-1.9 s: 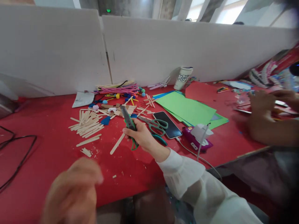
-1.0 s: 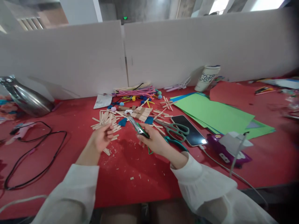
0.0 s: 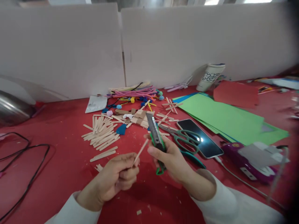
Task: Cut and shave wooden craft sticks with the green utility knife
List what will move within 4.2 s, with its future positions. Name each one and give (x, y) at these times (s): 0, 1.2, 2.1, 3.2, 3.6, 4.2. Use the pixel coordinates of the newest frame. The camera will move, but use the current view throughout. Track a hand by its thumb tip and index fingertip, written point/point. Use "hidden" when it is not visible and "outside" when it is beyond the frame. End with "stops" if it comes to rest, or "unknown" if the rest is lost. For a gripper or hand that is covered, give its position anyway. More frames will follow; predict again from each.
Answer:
green utility knife: (156, 141) (165, 143) (164, 145) (181, 150) (170, 159) (180, 183)
wooden craft stick: (140, 153) (144, 159) (143, 165) (144, 173) (144, 171) (147, 173)
left hand: (136, 159)/(131, 166) (137, 160)/(130, 170) (133, 166)/(134, 169) (144, 178)/(140, 157) (146, 179)/(140, 157) (151, 181)/(142, 156)
right hand: (146, 148)/(145, 140) (161, 151)/(154, 132) (162, 155)/(154, 132) (165, 153)/(164, 137) (154, 158)/(150, 152) (154, 172)/(148, 164)

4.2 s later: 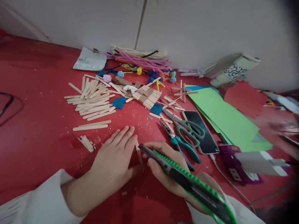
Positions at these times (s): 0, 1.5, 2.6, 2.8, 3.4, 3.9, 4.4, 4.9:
green utility knife: (185, 179) (183, 180) (181, 182) (181, 183) (180, 189) (181, 189) (185, 184) (195, 185)
left hand: (141, 163)/(136, 137) (141, 160)/(138, 137) (138, 159)/(133, 133) (141, 164)/(137, 137) (138, 163)/(136, 136) (139, 163)/(137, 137) (144, 159)/(137, 137) (145, 159)/(138, 137)
right hand: (150, 158)/(146, 149) (152, 157)/(146, 152) (150, 158)/(145, 154) (150, 158)/(145, 153) (151, 162)/(146, 158) (149, 161)/(147, 157) (151, 159)/(150, 154) (154, 158)/(153, 155)

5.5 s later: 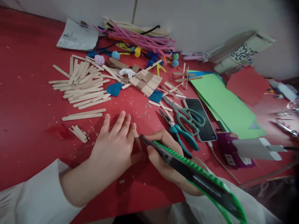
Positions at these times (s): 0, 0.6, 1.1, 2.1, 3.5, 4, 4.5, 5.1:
green utility knife: (191, 172) (189, 173) (186, 177) (187, 175) (182, 180) (188, 188) (190, 183) (187, 182)
left hand: (145, 148)/(135, 126) (144, 146)/(135, 126) (144, 144)/(135, 126) (144, 144)/(135, 126) (130, 139)/(135, 126) stops
right hand: (151, 147)/(149, 143) (150, 146)/(149, 141) (149, 147)/(148, 144) (149, 147)/(148, 143) (146, 149)/(146, 147) (150, 152)/(148, 150) (149, 149)/(148, 147) (148, 149)/(148, 147)

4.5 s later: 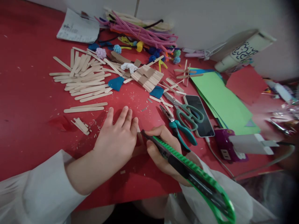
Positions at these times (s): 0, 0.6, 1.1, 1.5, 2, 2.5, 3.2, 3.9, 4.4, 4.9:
green utility knife: (188, 171) (186, 171) (185, 169) (188, 165) (197, 175) (192, 169) (192, 169) (187, 173) (194, 165) (194, 167)
left hand: (131, 132)/(136, 119) (132, 132)/(136, 120) (139, 139)/(136, 124) (140, 164)/(140, 139) (142, 159)/(139, 143) (138, 152)/(139, 142) (138, 153)/(139, 142) (139, 154)/(136, 145) (138, 179)/(143, 143) (140, 180)/(143, 142)

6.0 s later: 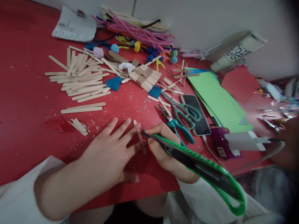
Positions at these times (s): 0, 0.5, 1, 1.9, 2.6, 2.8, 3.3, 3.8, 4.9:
green utility knife: (192, 162) (191, 163) (191, 158) (194, 162) (193, 162) (193, 162) (193, 163) (192, 167) (185, 147)
right hand: (150, 139)/(150, 138) (149, 139)/(148, 138) (149, 139)/(147, 136) (150, 140)/(149, 138) (150, 140)/(149, 139) (150, 139)/(148, 138) (150, 139)/(149, 139) (148, 140)/(147, 139) (151, 140)/(153, 145)

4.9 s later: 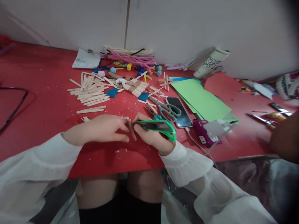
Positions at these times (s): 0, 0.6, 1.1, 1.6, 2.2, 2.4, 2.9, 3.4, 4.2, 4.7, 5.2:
green utility knife: (156, 127) (159, 128) (164, 131) (165, 130) (162, 134) (161, 134) (160, 137) stops
wooden craft stick: hidden (131, 130) (132, 132) (129, 134) stops
right hand: (135, 125)/(136, 127) (135, 126)/(135, 126) (137, 127)/(135, 126) (140, 129)/(137, 125) (139, 133)/(136, 130) stops

